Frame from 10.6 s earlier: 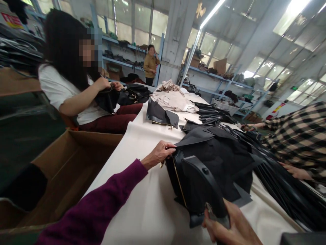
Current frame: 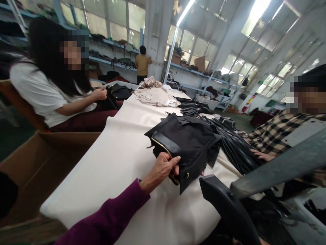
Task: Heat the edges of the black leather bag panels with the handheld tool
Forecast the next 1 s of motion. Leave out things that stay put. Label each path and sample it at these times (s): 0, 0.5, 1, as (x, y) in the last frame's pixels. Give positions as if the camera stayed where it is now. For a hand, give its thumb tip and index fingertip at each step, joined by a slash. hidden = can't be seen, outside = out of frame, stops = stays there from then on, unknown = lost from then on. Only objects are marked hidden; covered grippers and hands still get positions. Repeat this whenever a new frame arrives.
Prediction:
black leather bag panel with gold zipper: (176, 148) (167, 139) (168, 149)
left hand: (181, 156)/(178, 170) (188, 160)/(186, 168) (185, 165)/(185, 177)

